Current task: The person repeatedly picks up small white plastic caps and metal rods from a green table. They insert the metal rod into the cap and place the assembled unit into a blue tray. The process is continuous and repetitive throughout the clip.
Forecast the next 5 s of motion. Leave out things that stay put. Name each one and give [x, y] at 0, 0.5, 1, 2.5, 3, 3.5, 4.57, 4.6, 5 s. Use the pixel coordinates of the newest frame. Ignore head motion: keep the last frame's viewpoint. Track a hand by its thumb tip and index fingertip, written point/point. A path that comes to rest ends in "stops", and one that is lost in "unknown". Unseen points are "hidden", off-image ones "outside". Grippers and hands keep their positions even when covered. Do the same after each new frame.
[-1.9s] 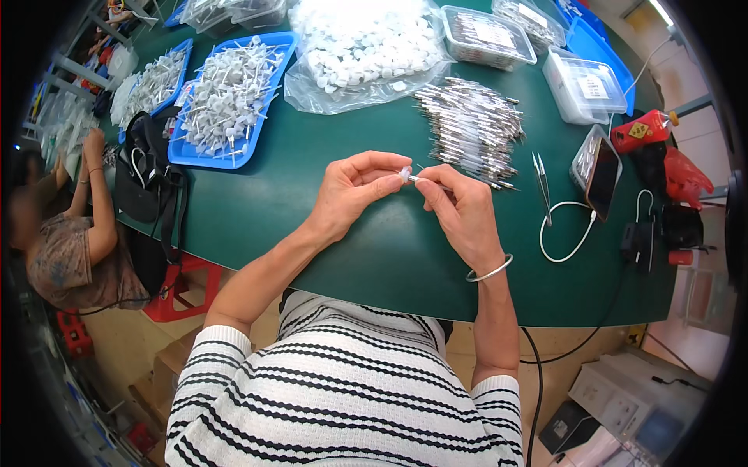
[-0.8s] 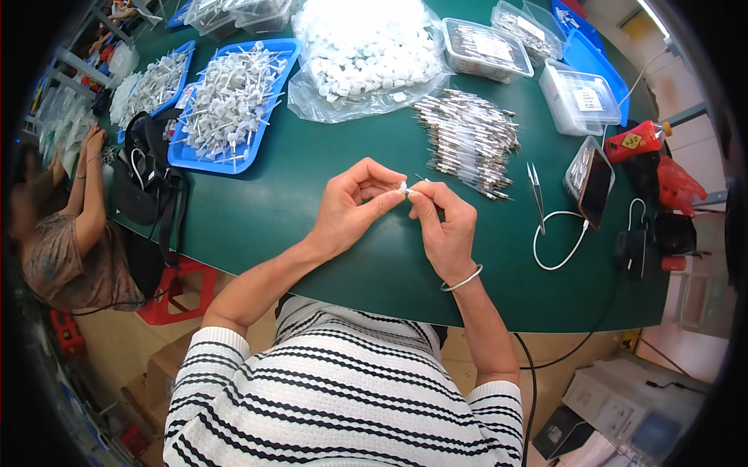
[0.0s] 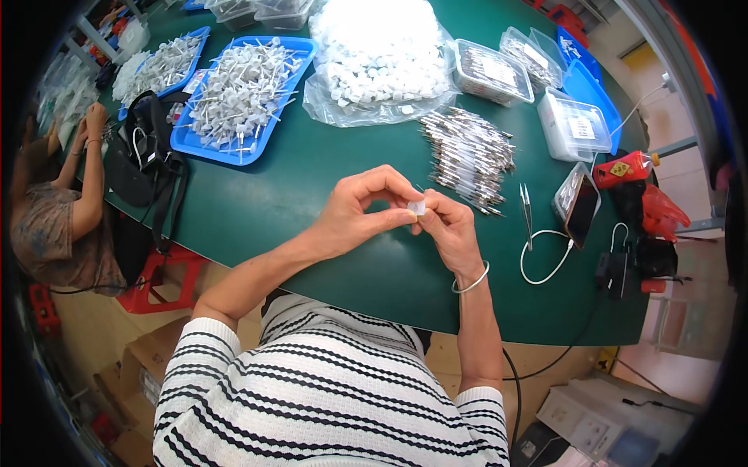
small white plastic cap: [416, 208] [413, 220] [405, 243] hidden hidden hidden hidden hidden hidden
small white plastic cap: hidden hidden hidden [382, 139] [415, 187] stops
thin metal rod: hidden hidden hidden [461, 179] [450, 182] [453, 184] [452, 193] stops
left hand: [409, 216]/[418, 200] [404, 221]/[404, 210] [408, 242]/[405, 235] [376, 142]/[372, 143] [408, 179]/[415, 179] [406, 184]/[415, 173] [405, 187]/[414, 180] [405, 187]/[414, 179] unknown
right hand: [419, 214]/[410, 215] [415, 221]/[405, 229] [409, 243]/[397, 249] [457, 185]/[451, 171] [445, 184]/[439, 175] [443, 185]/[442, 178] [434, 192]/[439, 190] stops

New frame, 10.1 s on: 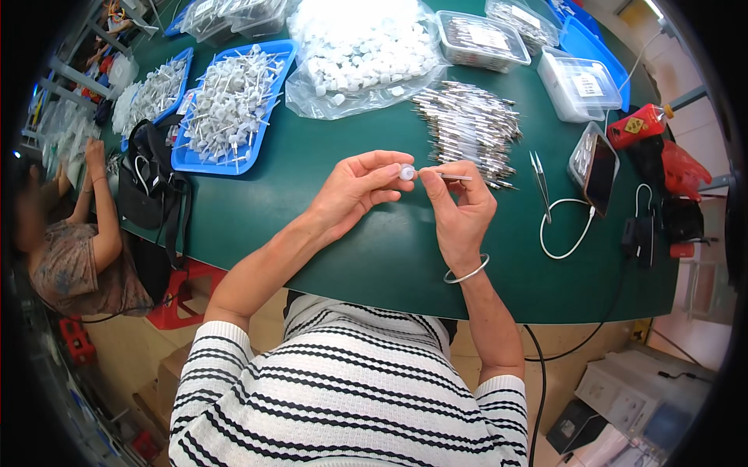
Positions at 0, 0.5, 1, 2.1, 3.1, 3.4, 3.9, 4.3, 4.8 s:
small white plastic cap: [407, 172] [405, 175] [404, 176] [404, 179] [405, 170] [407, 173] [408, 181] [410, 181] [413, 186]
thin metal rod: [446, 176] [443, 178] [440, 178] [435, 174] [432, 185] [425, 184] [419, 189] [417, 186] hidden
left hand: [395, 167]/[408, 161] [394, 167]/[409, 163] [394, 167]/[408, 166] [396, 170]/[409, 168] [397, 174]/[403, 155] [398, 179]/[406, 162] [397, 184]/[407, 171] [402, 187]/[410, 172] [404, 196]/[411, 178]
right hand: [423, 174]/[430, 172] [421, 175]/[428, 175] [418, 177]/[427, 177] [419, 178]/[431, 179] [424, 187]/[429, 177] [421, 189]/[426, 184] [420, 192]/[424, 188] [417, 190]/[421, 189] [415, 194]/[414, 194]

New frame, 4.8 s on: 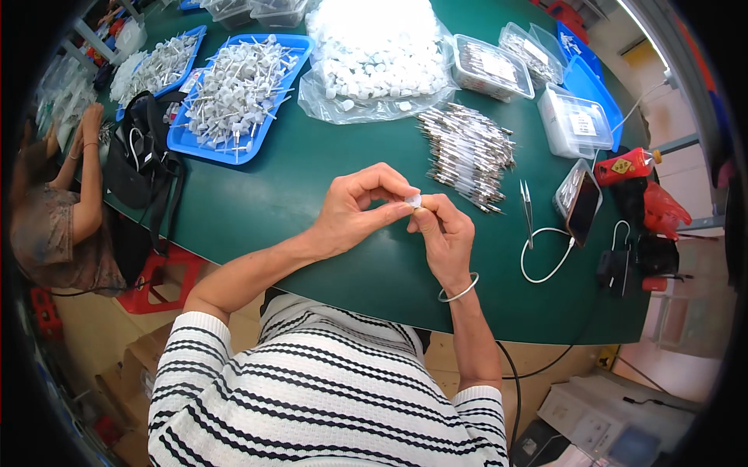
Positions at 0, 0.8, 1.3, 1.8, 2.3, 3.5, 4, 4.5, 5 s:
small white plastic cap: [414, 201] [414, 210] [414, 223] [411, 229] hidden hidden hidden hidden hidden
thin metal rod: hidden hidden hidden hidden [491, 210] [432, 187] [438, 191] [455, 186] [455, 190]
left hand: [405, 210]/[414, 193] [402, 212]/[409, 201] [419, 222]/[416, 210] [420, 225]/[408, 227] [217, 54]/[211, 53] [418, 193]/[421, 203] [399, 194]/[400, 200] [422, 197]/[423, 187] [424, 188]/[425, 186]
right hand: [414, 209]/[413, 209] [417, 216]/[405, 213] [416, 226]/[404, 227] [410, 231]/[398, 230] [494, 217]/[496, 212] [438, 191]/[430, 181] [435, 194]/[432, 183] [448, 189]/[444, 178] [451, 192]/[447, 179]

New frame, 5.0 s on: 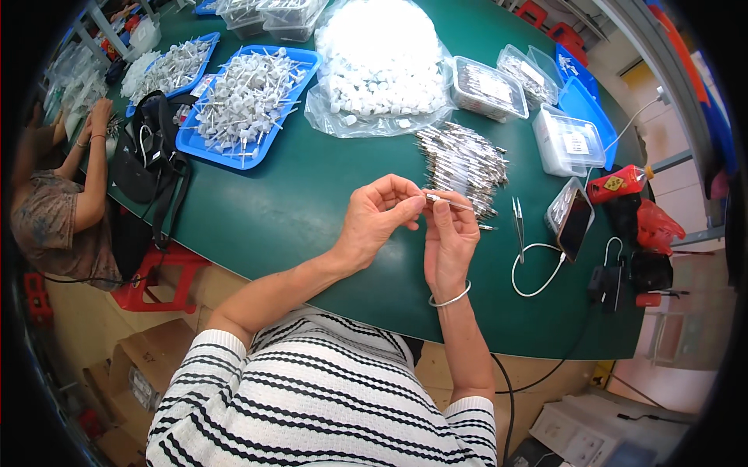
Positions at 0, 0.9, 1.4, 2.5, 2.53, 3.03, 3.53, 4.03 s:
thin metal rod: [448, 202] [472, 202] [458, 195] [448, 201] [449, 201] [446, 205] [442, 206] [438, 208]
small white plastic cap: [348, 119] [348, 119] [351, 118] [407, 200] stops
left hand: [418, 199]/[419, 198] [341, 132]/[346, 133] [350, 122]/[347, 116] [402, 200]/[415, 193] [402, 199]/[415, 192] [398, 196]/[409, 193] stops
right hand: [443, 204]/[440, 191] [468, 201]/[465, 193] [455, 196]/[452, 185] [442, 200]/[439, 193] [442, 200]/[440, 193] [431, 203]/[436, 202] [426, 204]/[432, 201] [421, 206]/[430, 202]

